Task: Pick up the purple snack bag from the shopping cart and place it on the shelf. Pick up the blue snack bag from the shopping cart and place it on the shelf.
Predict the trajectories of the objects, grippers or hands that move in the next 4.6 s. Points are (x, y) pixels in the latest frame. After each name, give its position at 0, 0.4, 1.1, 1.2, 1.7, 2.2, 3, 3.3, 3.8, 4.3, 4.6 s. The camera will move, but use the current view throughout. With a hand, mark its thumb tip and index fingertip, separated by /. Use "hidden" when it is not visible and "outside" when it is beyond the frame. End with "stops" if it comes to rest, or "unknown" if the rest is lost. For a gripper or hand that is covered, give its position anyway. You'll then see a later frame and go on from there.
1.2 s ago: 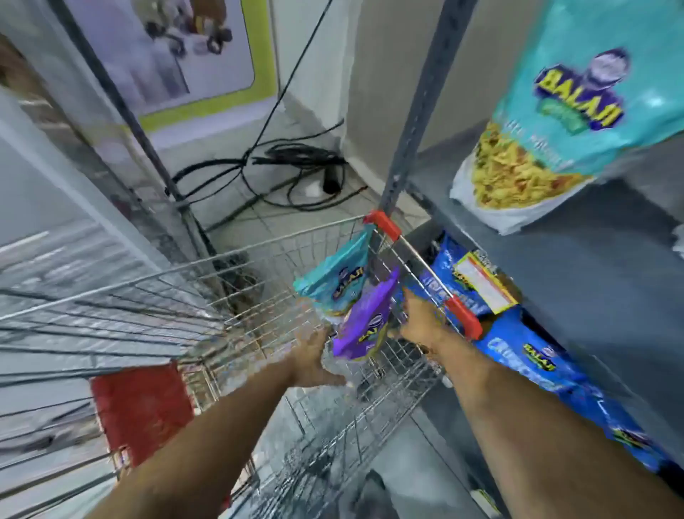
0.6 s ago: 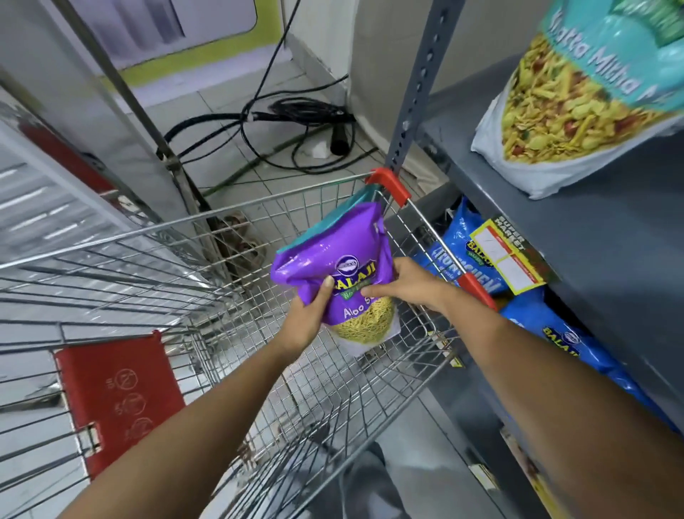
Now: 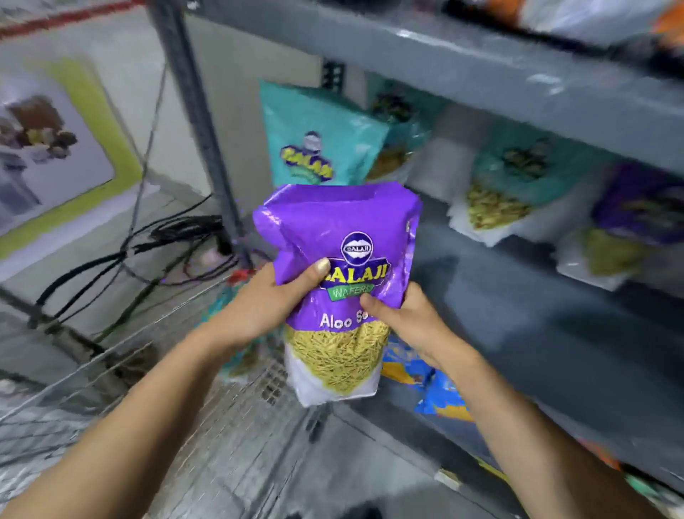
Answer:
purple Balaji Aloo Sev bag: (340, 289) (607, 294) outside outside hidden hidden outside stops
teal Balaji Khatta Mitha bag: (233, 326) (233, 326) (233, 326) (233, 326) (233, 326) (217, 336) (297, 305) (427, 242) (465, 224) stops
teal Balaji Khatta Mitha bag: (315, 144) (315, 144) (315, 144) (315, 144) (315, 144) (315, 144) (315, 144) (315, 144) (315, 144) (314, 172) (313, 172)
left hand: (331, 262)/(339, 261) (609, 274)/(617, 274) (638, 324)/(624, 300) (557, 315)/(550, 299) (217, 369)/(219, 373) (212, 349)/(208, 348) (262, 238)/(285, 252) (389, 194)/(400, 201) (403, 211)/(397, 209) (345, 247)/(279, 207) (342, 245)/(280, 206)
right hand: (360, 303)/(359, 291) (606, 317)/(618, 295) outside (642, 354)/outside (277, 350)/(282, 329) (239, 350)/(236, 318) (316, 290)/(323, 273) (438, 242)/(451, 216) (453, 258)/(466, 239) (416, 291)/(457, 257) (417, 290)/(458, 259)

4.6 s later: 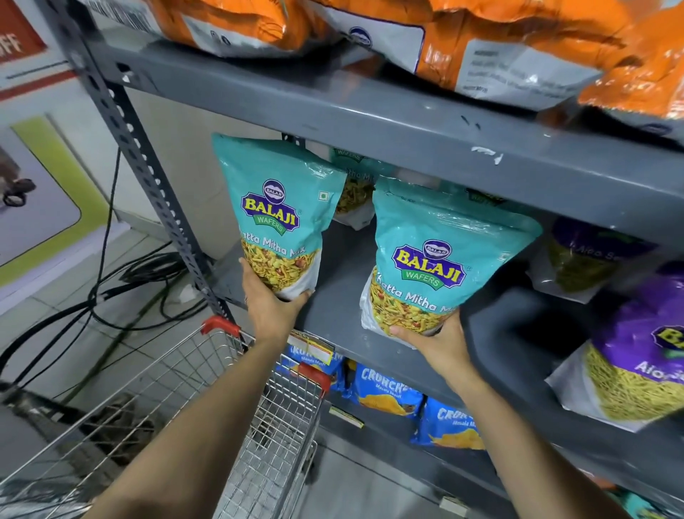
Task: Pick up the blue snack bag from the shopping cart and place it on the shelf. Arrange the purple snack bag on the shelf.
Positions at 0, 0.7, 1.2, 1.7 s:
purple Balaji Aloo Sev bag: (636, 358) (636, 358) outside (672, 351)
teal Balaji Khatta Mitha bag: (276, 216) (275, 232) stops
left hand: (312, 289)/(244, 256) (321, 327)/(311, 319) (642, 442)/(554, 351) (664, 434)/(582, 359)
right hand: (391, 331)/(429, 293) (481, 369)/(494, 355) outside outside

